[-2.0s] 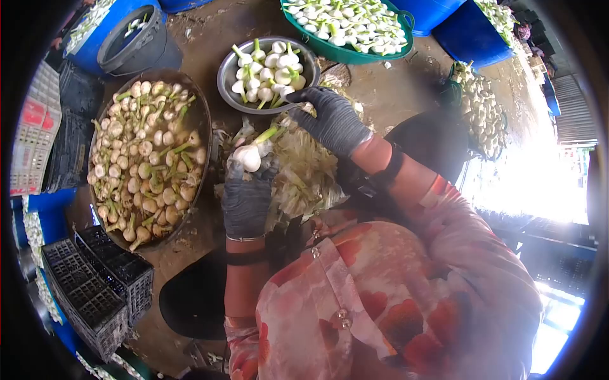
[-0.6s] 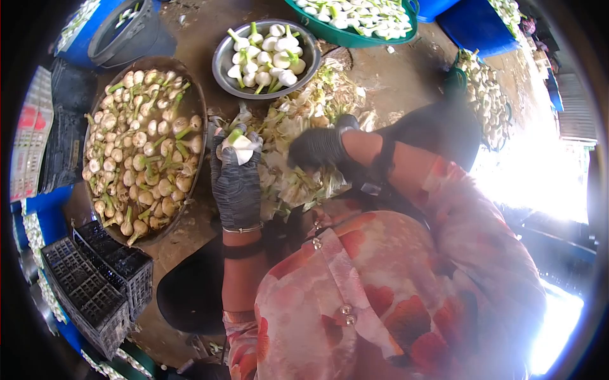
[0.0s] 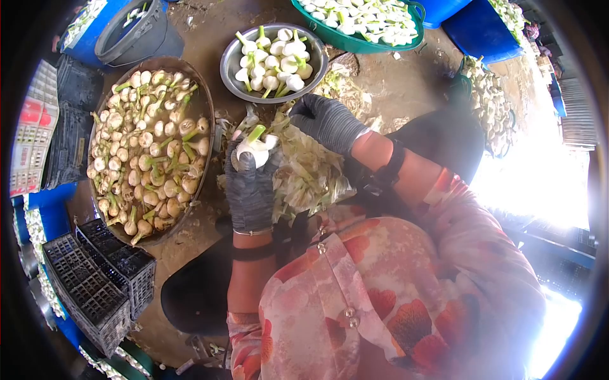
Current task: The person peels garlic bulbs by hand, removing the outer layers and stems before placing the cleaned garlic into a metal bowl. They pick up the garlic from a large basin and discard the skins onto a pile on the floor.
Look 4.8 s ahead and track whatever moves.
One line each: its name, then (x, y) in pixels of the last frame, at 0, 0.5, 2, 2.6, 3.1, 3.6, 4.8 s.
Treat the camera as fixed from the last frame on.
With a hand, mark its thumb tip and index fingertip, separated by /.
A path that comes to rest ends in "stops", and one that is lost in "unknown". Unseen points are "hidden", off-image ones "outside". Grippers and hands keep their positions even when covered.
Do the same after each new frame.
garlic bulb with green stem: (252, 152) (268, 152) (265, 141) (254, 140) (262, 147) stops
left hand: (251, 150)/(244, 134) (277, 154)/(256, 130) (271, 153)/(250, 128) (259, 147)/(242, 123) (267, 160)/(246, 130) (259, 165)/(237, 131) (264, 162)/(241, 129)
right hand: (290, 124)/(296, 115) (281, 137)/(281, 131) (282, 140)/(286, 133) (300, 120)/(301, 115) (283, 141)/(285, 132) (294, 106)/(292, 96) (296, 138)/(291, 138)

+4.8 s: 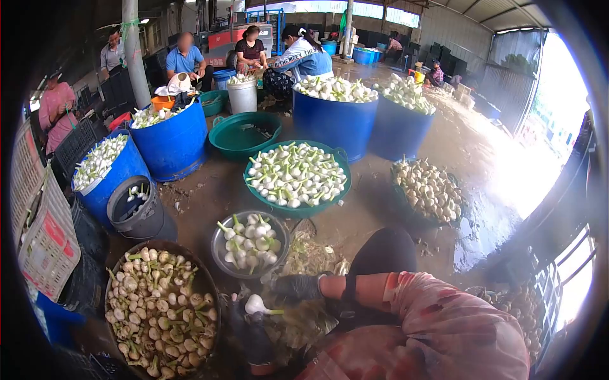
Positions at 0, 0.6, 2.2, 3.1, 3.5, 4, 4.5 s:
garlic bulb with short stem: (210, 299) (210, 299) hidden (234, 305) (242, 306) (252, 299) (252, 299)
left hand: (258, 313)/(240, 296) (244, 308)/(246, 297) (239, 315)/(235, 307) (220, 306)/(234, 301) (243, 310)/(238, 300) (257, 303)/(246, 293) (256, 303)/(244, 292)
right hand: (274, 296)/(272, 297) (275, 325)/(279, 317) (193, 283)/(195, 280) (234, 313)/(210, 291) (253, 296)/(250, 290) (266, 280)/(268, 280) (261, 289)/(263, 287)

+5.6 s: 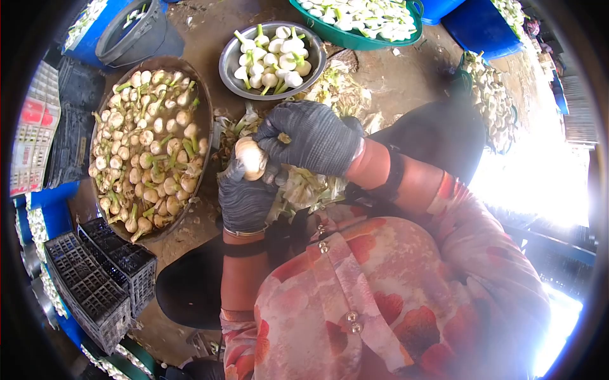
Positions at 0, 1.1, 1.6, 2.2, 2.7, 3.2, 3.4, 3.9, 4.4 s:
garlic bulb with short stem: (250, 158) (257, 143) (258, 138) (238, 134) (240, 134) (247, 130) stops
left hand: (253, 157)/(257, 151) (268, 151)/(248, 116) (270, 143)/(262, 122) (234, 139)/(240, 128) (258, 140)/(247, 133) (253, 142)/(242, 120) (255, 141)/(241, 122) (248, 144)/(238, 128) (260, 146)/(236, 129)
right hand: (265, 145)/(266, 132) (279, 115)/(273, 102) (282, 101)/(280, 109) (282, 127)/(274, 123) (273, 157)/(275, 152) (267, 133)/(273, 123) (269, 134)/(274, 119) (266, 135)/(272, 122) (274, 129)/(280, 128)

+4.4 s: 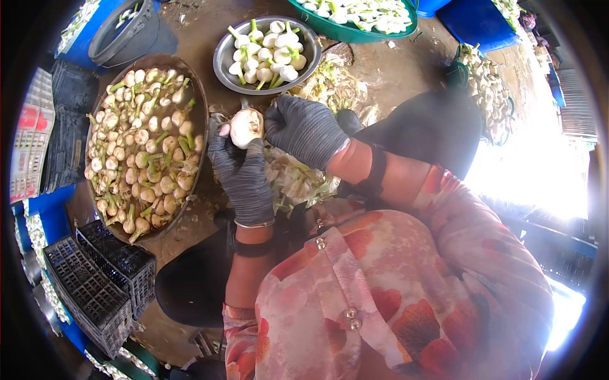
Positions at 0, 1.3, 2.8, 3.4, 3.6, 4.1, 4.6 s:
garlic bulb with short stem: (246, 128) (260, 118) (254, 126) (246, 132) (224, 140) (322, 8) hidden
large garlic bulb with green stem: (178, 118) (178, 118) (178, 118) (178, 118) (178, 118) (178, 118) (176, 96)
left hand: (257, 140)/(232, 123) (264, 136)/(229, 100) (258, 124)/(249, 106) (238, 130)/(239, 108) (222, 132)/(222, 115) (244, 137)/(229, 130) (225, 145)/(224, 136)
right hand: (271, 122)/(277, 121) (283, 97)/(280, 89) (267, 120)/(267, 118) (276, 132)/(271, 124) (266, 133)/(256, 140) (346, 2)/outside (185, 112)/(181, 103)

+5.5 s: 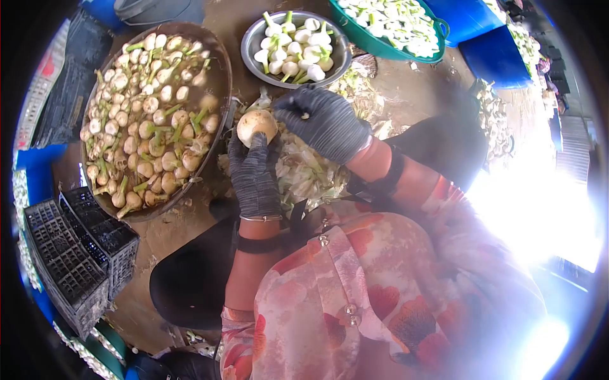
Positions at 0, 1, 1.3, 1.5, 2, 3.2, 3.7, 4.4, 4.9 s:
large garlic bulb with green stem: (257, 127) (294, 136) (305, 144) (312, 149) (277, 137) (308, 148) (310, 150) (311, 140) (285, 153)
left hand: (259, 133)/(251, 120) (303, 135)/(303, 121) (322, 154)/(310, 135) (329, 162)/(311, 131) (279, 139)/(272, 115) (324, 158)/(302, 130) (327, 155)/(307, 136) (320, 155)/(303, 108) (234, 130)/(226, 119)
right hand: (283, 114)/(283, 109) (321, 132)/(310, 116) (319, 127)/(319, 122) (321, 127)/(322, 122) (318, 174)/(313, 166) (327, 145)/(326, 135) (331, 148)/(322, 135) (342, 94)/(335, 110) (310, 149)/(303, 135)

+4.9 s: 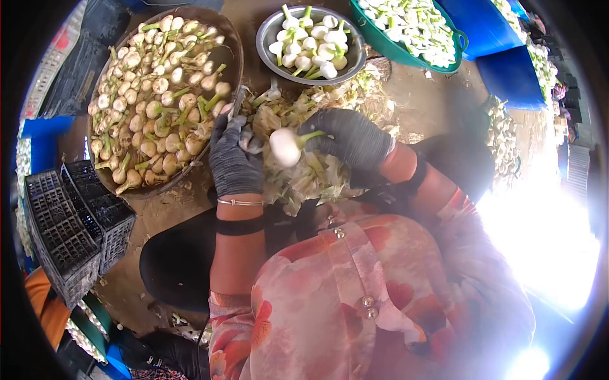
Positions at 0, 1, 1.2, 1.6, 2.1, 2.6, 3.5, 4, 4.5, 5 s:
garlic bulb with long green stem: (223, 89) (216, 94) (242, 105) (271, 119) (308, 126) (292, 133) (309, 145) (294, 123) (295, 119) (300, 126)
left hand: (237, 119)/(231, 107) (220, 125)/(214, 115) (234, 114)/(233, 100) (269, 125)/(264, 103) (308, 134)/(300, 113) (298, 135)/(300, 114) (312, 159)/(309, 114) (294, 129)/(303, 115) (281, 115)/(296, 102) (317, 141)/(297, 97)
right hand: (310, 145)/(306, 131) (205, 80)/(214, 81) (243, 84)/(239, 91) (295, 111)/(297, 106) (330, 117)/(335, 116) (350, 104)/(351, 85) (327, 140)/(327, 127) (317, 146)/(306, 137) (327, 135)/(319, 131) (319, 129)/(315, 120)

